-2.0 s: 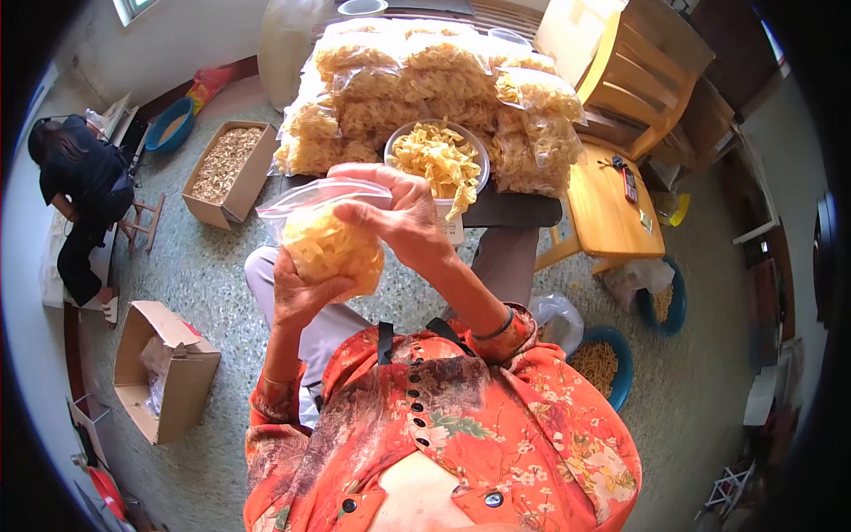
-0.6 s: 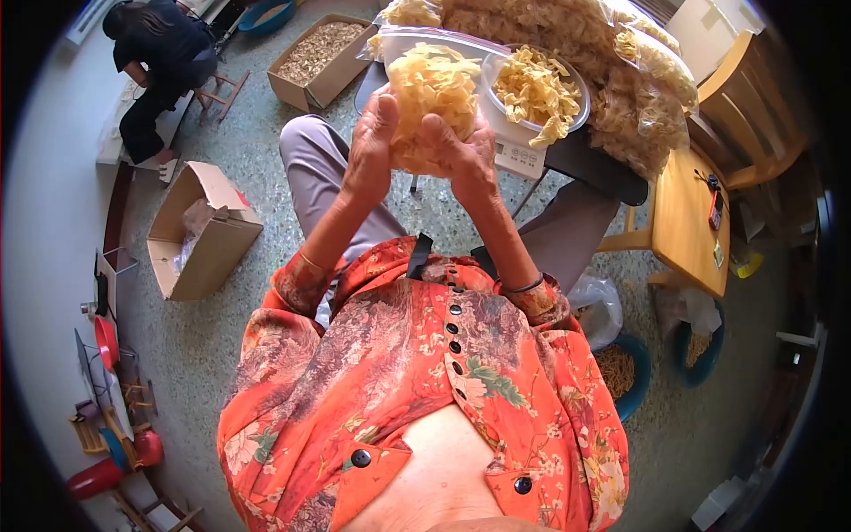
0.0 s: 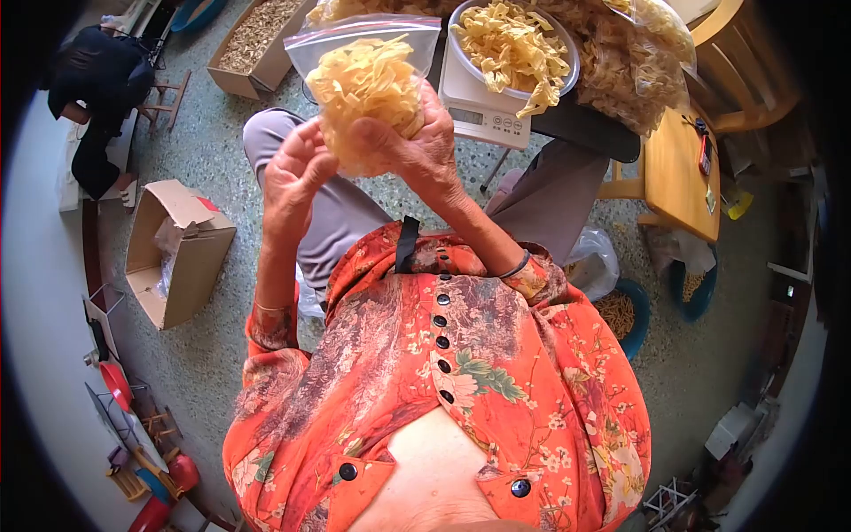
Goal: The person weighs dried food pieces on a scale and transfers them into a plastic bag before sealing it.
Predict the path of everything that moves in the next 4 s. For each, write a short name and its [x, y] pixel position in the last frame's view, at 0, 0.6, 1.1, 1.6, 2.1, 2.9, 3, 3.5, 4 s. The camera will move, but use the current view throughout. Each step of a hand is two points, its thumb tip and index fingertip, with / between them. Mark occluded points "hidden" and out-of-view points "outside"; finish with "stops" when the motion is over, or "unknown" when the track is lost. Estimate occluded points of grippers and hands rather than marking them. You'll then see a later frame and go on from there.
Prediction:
clear zip bag of dried yellow food: [364, 90] [356, 86] [376, 72] [340, 96] [310, 109] [327, 109] [327, 112] [317, 104] [301, 7]
left hand: [328, 154]/[334, 123] [322, 165]/[324, 160] [303, 153]/[306, 152] [276, 51]/[292, 40] [250, 69]/[267, 59] [293, 83]/[283, 74] [292, 83]/[281, 80] [287, 95]/[270, 88] outside
right hand: [360, 122]/[379, 79] [349, 119]/[370, 76] [369, 93]/[387, 62] [336, 124]/[354, 84] [348, 69]/[359, 42] [346, 69]/[357, 67] [346, 70]/[359, 68] [340, 88]/[360, 79] [374, 86]/outside

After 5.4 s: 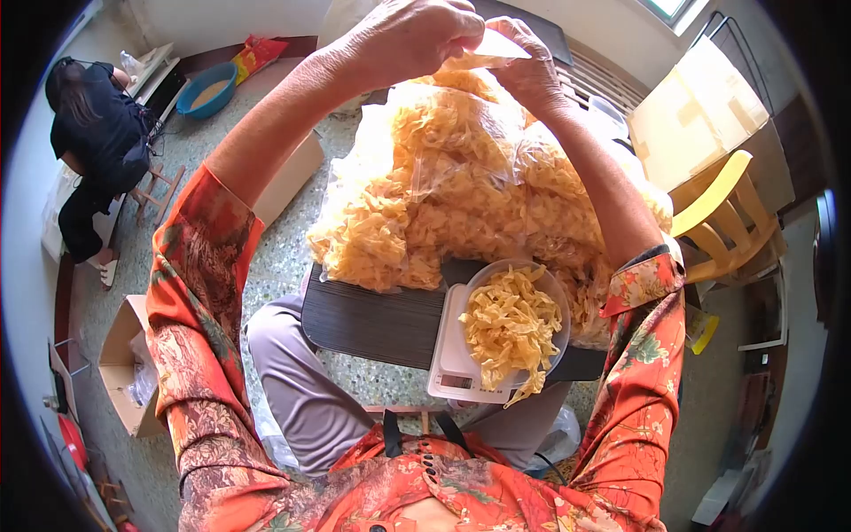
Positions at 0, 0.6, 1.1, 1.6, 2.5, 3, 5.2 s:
clear zip bag of dried yellow food: [476, 56] [451, 71] [455, 72] [467, 63] [463, 73] [467, 66] [467, 66]
left hand: [464, 45]/[460, 47] [443, 18]/[439, 27] [450, 16]/[447, 32] [476, 16]/[472, 23] [478, 17]/[471, 23] [458, 18]/[451, 23] [509, 289]/[494, 213]
right hand: [474, 53]/[480, 29] [480, 80]/[484, 50] [478, 45]/[490, 56] [485, 43]/[491, 44] [488, 53]/[489, 61] [509, 41]/[514, 55] [682, 398]/[665, 395]

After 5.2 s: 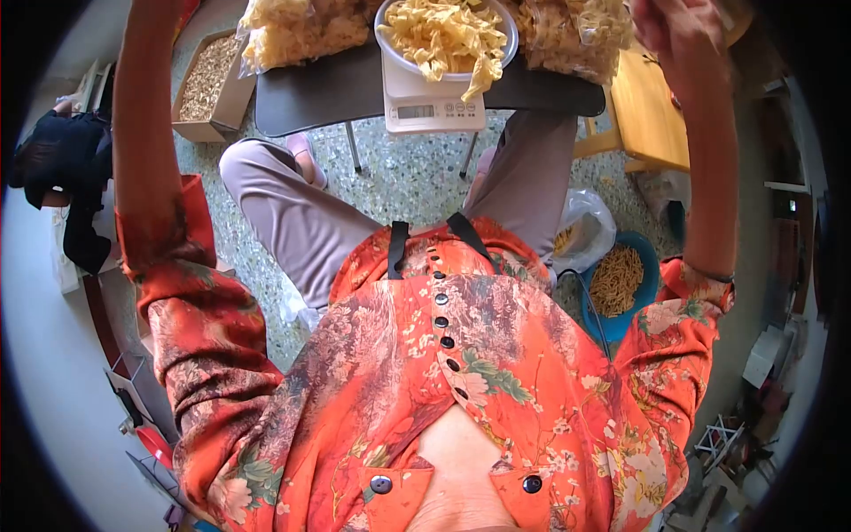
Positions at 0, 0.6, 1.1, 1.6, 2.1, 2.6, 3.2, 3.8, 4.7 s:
long dried yellow food strip: [481, 74] [481, 74] [481, 74] [481, 71] [484, 69] [475, 75] [479, 68] [482, 57] [474, 35]
right hand: outside [510, 130]/[515, 124] [461, 153]/[466, 148] [495, 57]/[502, 50] [483, 31]/[504, 23] [474, 31]/[491, 32] [459, 18]/[478, 22] [463, 19]/[478, 23] [458, 8]/outside

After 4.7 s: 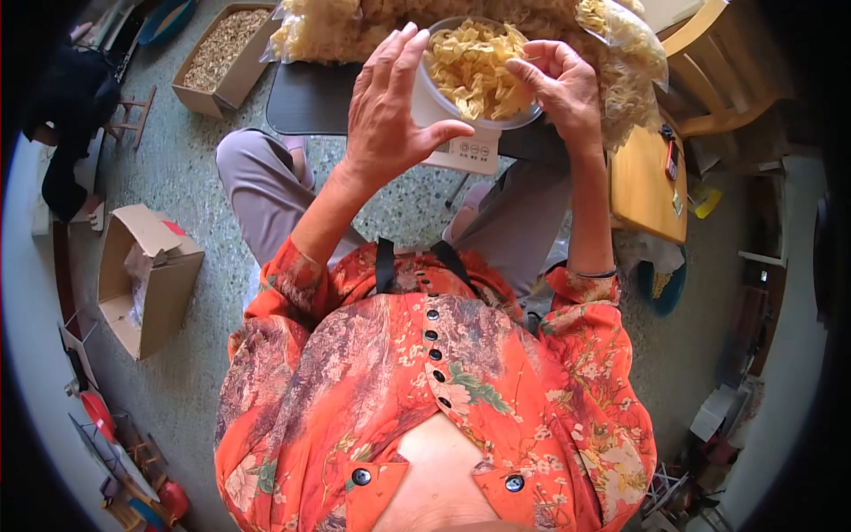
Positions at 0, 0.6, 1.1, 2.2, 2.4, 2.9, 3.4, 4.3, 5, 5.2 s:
long dried yellow food strip: [512, 90] [527, 53] [542, 21] [580, 43] [572, 44] [466, 56] [385, 123] [378, 226] stops
twisted dried yellow food strip: hidden hidden hidden hidden hidden hidden hidden [499, 49] [513, 20] [525, 16]
left hand: [470, 127]/[428, 37] [493, 91]/[482, 30] [497, 79]/[481, 19] [504, 35]/[512, 19] [504, 38]/[516, 19] [493, 67]/[488, 37] [386, 108]/[407, 99] [374, 199]/[388, 198] stops
right hand: [509, 62]/[522, 53] [539, 42]/[537, 33] [559, 14]/[554, 3] [601, 22]/[591, 16] [584, 29]/[573, 23] [479, 37]/[473, 35] [518, 50]/[514, 44] [507, 43]/[514, 39] [525, 24]/[531, 28] [540, 19]/[541, 24]

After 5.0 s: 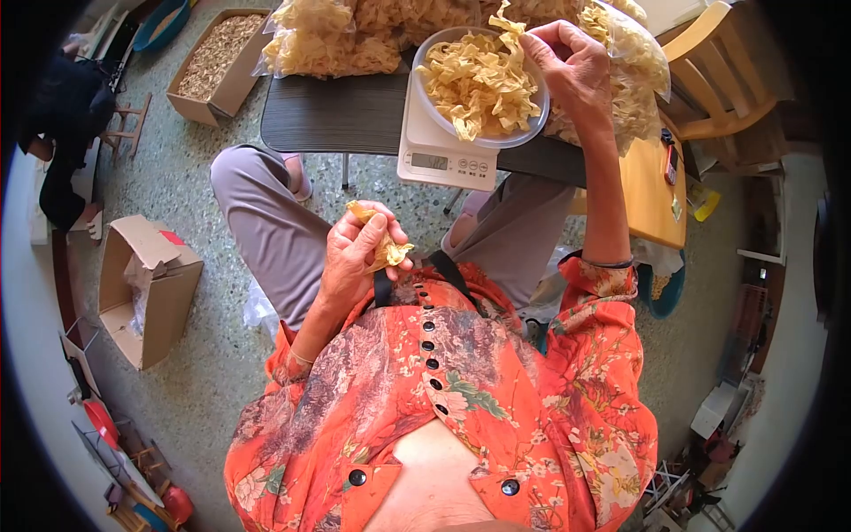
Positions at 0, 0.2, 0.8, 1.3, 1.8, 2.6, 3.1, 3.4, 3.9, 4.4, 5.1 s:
long dried yellow food strip: [382, 242] [382, 238] [381, 226] [397, 225] [398, 226] [399, 236] [392, 221] [392, 226] [393, 226] [392, 227] [377, 229]
twisted dried yellow food strip: [509, 32] [522, 28] [525, 45] [536, 67] [424, 247] [423, 246] hidden hidden hidden hidden hidden
thin dried yellow food strip: hidden hidden hidden hidden hidden hidden hidden hidden [491, 58] [490, 48] [525, 50]
left hand: [374, 216]/[386, 216] [375, 214]/[386, 214] [371, 198]/[384, 198] [381, 195]/[407, 179] [398, 265]/[442, 191] [417, 232]/[430, 223] [421, 222]/[421, 215] [422, 230]/[422, 224] [422, 229]/[424, 223] [420, 230]/[421, 225] [413, 227]/[408, 233]
right hand: [522, 37]/[527, 40] [536, 31]/[538, 35] [545, 36]/[543, 45] [551, 81]/[559, 80] [436, 244]/[449, 236] [442, 240]/[450, 236] [489, 181]/[499, 174] [524, 90]/[528, 87] [497, 68]/[508, 71] [514, 55]/[519, 62] [553, 71]/[554, 75]

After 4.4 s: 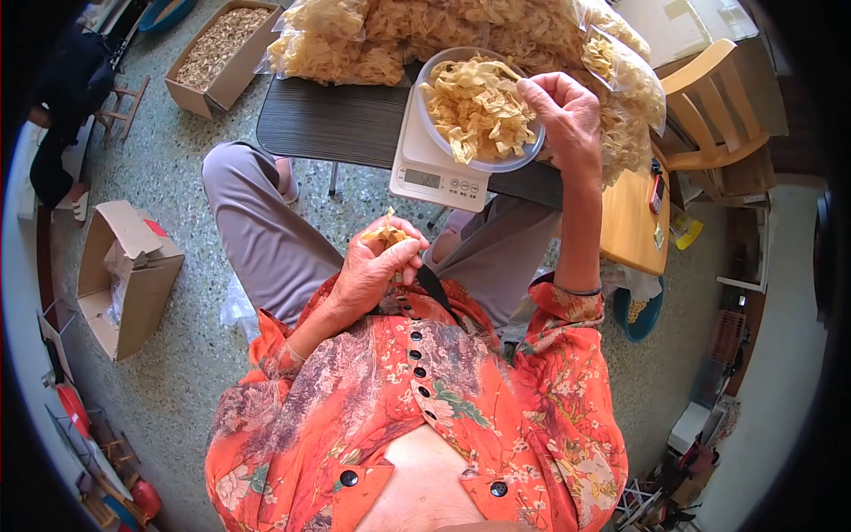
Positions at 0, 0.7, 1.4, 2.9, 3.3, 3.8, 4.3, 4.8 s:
long dried yellow food strip: [386, 237] [371, 238] [389, 246] [382, 245] [381, 246] [379, 242] [367, 237] [408, 259]
thin dried yellow food strip: [497, 72] [530, 77] [432, 235] hidden hidden hidden hidden hidden
small dried yellow food strip: hidden hidden hidden hidden [519, 117] [531, 90] [444, 231] [430, 260]
left hand: [412, 242]/[414, 238] [407, 239]/[401, 244] [419, 254]/[429, 223] [412, 244]/[413, 247] [412, 243]/[411, 248] [404, 243]/[408, 241] [398, 233]/[401, 232] [434, 276]/[434, 260]
right hand: [519, 81]/[523, 88] [555, 101]/[555, 103] [456, 253]/[466, 251] [500, 117]/[507, 105] [504, 106]/[512, 101] [547, 105]/[551, 100] [467, 237]/[472, 231] [446, 265]/[458, 258]

